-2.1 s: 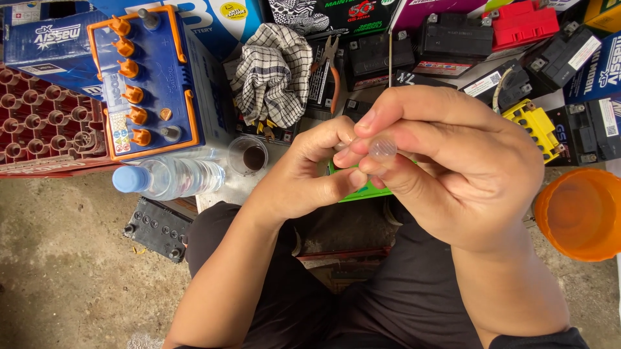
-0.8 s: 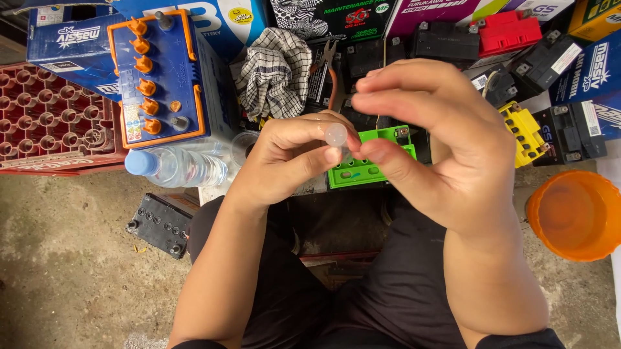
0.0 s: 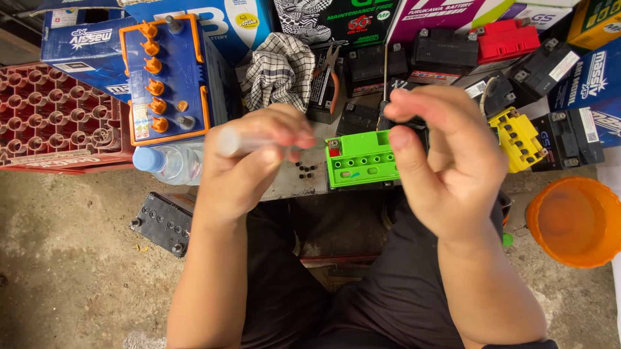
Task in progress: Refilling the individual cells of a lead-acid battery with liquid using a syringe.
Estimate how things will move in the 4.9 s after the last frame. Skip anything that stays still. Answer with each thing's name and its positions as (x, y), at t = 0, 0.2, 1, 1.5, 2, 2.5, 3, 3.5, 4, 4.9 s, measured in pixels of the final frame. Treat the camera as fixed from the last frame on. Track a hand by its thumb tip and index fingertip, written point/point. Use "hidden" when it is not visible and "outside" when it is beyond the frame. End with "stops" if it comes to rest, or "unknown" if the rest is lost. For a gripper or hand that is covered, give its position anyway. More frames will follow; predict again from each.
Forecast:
clear plastic syringe: (260, 146) (243, 197) (248, 201) (249, 195) (251, 189) (253, 187) (269, 192) (413, 142) (407, 131) (382, 132)
black and white checkered cloth: (279, 74) (279, 74) (279, 74) (279, 74) (279, 74) (279, 74) (279, 74) (279, 74) (281, 65) (248, 133)
left hand: (284, 154)/(293, 142) (263, 190)/(261, 181) (241, 219)/(235, 190) (255, 222)/(236, 190) (260, 211)/(240, 200) (258, 205)/(241, 197) (215, 196)/(207, 186) (290, 165)/(282, 142) (273, 102)/(283, 77) (247, 170)/(238, 141)
right hand: (391, 133)/(401, 98) (305, 208)/(299, 160) (257, 245)/(240, 192) (256, 229)/(245, 191) (252, 220)/(249, 192) (255, 214)/(251, 189) (268, 204)/(258, 182) (442, 159)/(437, 133) (436, 149)/(438, 117) (405, 143)/(402, 116)

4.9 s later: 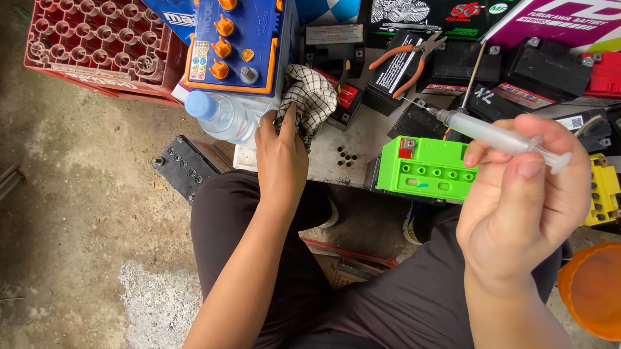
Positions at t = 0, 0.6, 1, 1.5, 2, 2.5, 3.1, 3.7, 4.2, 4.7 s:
clear plastic syringe: (497, 138) (520, 131) (529, 126) (551, 147) (573, 163) (578, 169) (505, 163) (490, 162) (476, 144) (497, 150)
black and white checkered cloth: (307, 99) (342, 97) (354, 91) (350, 42) stops
left hand: (293, 139)/(293, 105) (328, 136)/(338, 106) (344, 142)/(355, 98) (357, 83)/(346, 26) (429, 110)/(439, 89) (449, 105)/(460, 92) (466, 121)/(477, 112) (453, 107)/(487, 68) (452, 106)/(499, 75) (488, 147)/(531, 103)
right hand: (529, 159)/(530, 125) (562, 156)/(565, 121) (569, 153)/(577, 114) outside/(608, 118) outside/(601, 140) outside/(592, 147) (510, 162)/(501, 131) (499, 151)/(479, 127) (473, 139)/(472, 121) (496, 151)/(494, 120)

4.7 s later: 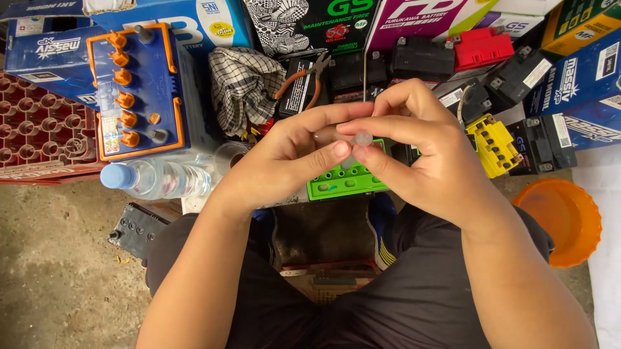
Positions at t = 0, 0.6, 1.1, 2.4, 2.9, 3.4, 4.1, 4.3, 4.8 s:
clear plastic syringe: (355, 151) (355, 148) (355, 153) (351, 148) (352, 149) (350, 146) (353, 142) (357, 138) (360, 138)
left hand: (346, 151)/(369, 110) (343, 143)/(366, 132) (349, 150)/(367, 144) (347, 143)/(362, 137) (349, 147)/(361, 149) (343, 149)/(362, 138) (347, 148)/(364, 143) (345, 154)/(367, 149) (346, 154)/(366, 132)
right hand: (356, 152)/(344, 130) (355, 148)/(350, 132) (356, 152)/(351, 139) (343, 143)/(328, 131) (347, 142)/(347, 140) (345, 137)/(345, 129) (347, 124)/(349, 126) (354, 114)/(354, 114) (359, 115)/(363, 110)

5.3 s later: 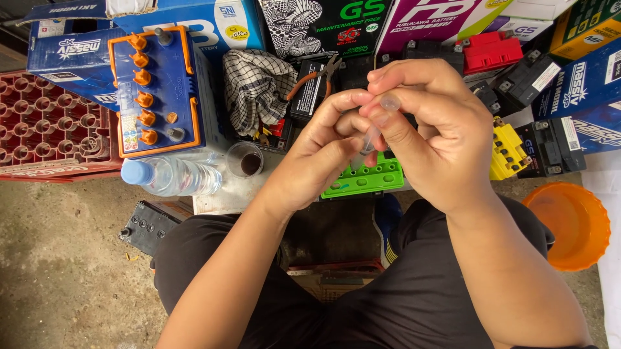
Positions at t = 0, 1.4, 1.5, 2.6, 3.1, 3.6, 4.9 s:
left hand: (358, 146)/(371, 98) (360, 146)/(375, 84) (361, 146)/(374, 87) (357, 141)/(374, 98) (355, 147)/(370, 104) (353, 148)/(366, 103) (355, 148)/(369, 94)
right hand: (375, 109)/(372, 108) (373, 112)/(374, 101) (371, 113)/(372, 103) (364, 112)/(366, 100) (358, 120)/(358, 108) (354, 124)/(353, 113) (351, 128)/(356, 115)

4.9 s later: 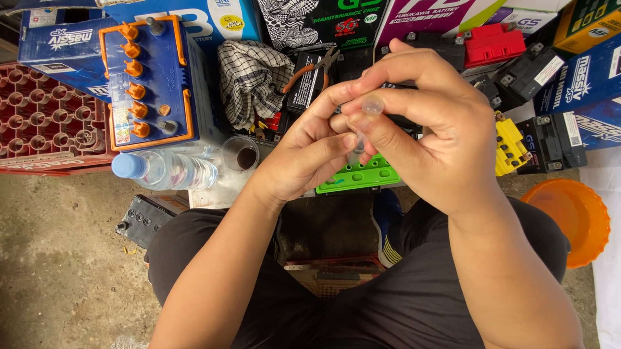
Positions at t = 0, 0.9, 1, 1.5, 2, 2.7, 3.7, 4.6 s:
clear plastic syringe: (364, 129) (237, 112) (222, 123) (201, 132) (210, 133) (217, 141) (220, 155) (225, 150)
left hand: (354, 143)/(369, 87) (246, 128)/(253, 94) (224, 132)/(236, 128) (191, 134)/(192, 112) (206, 131)/(210, 124) (213, 149)/(222, 124) (225, 157)/(223, 124) (224, 149)/(222, 126)
right hand: (350, 122)/(355, 108) (379, 112)/(380, 74) (363, 128)/(361, 89) (315, 142)/(305, 109) (313, 139)/(303, 107) (320, 135)/(309, 103) (322, 134)/(309, 101) (308, 149)/(292, 114)

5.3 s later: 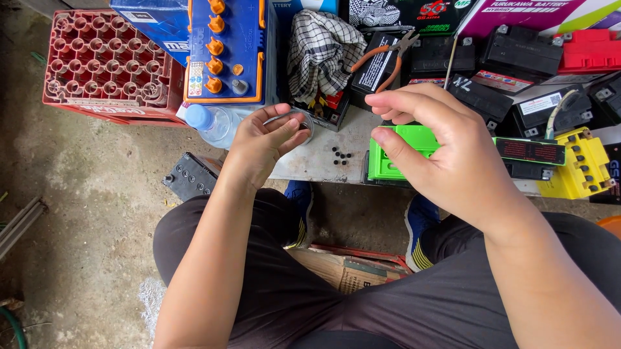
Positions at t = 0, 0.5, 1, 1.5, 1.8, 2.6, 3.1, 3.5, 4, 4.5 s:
clear plastic syringe: (289, 118) (290, 118) (290, 114) (312, 104) (402, 114) (452, 104) (448, 108) (448, 109) (469, 108) (469, 118)
left hand: (292, 124)/(286, 111) (292, 124)/(287, 111) (291, 111)/(290, 100) (287, 86)/(304, 73) (392, 85)/(418, 64) (432, 106)/(448, 70) (437, 120)/(452, 86) (437, 124)/(454, 88) (461, 124)/(475, 87) (466, 126)/(481, 100)
right hand: (377, 141)/(372, 101) (378, 138)/(372, 99) (377, 140)/(370, 102) (395, 135)/(392, 94) (410, 158)/(415, 116) (442, 145)/(444, 109) (436, 148)/(440, 109) (437, 151)/(442, 112) (455, 150)/(460, 115) (479, 150)/(485, 107)

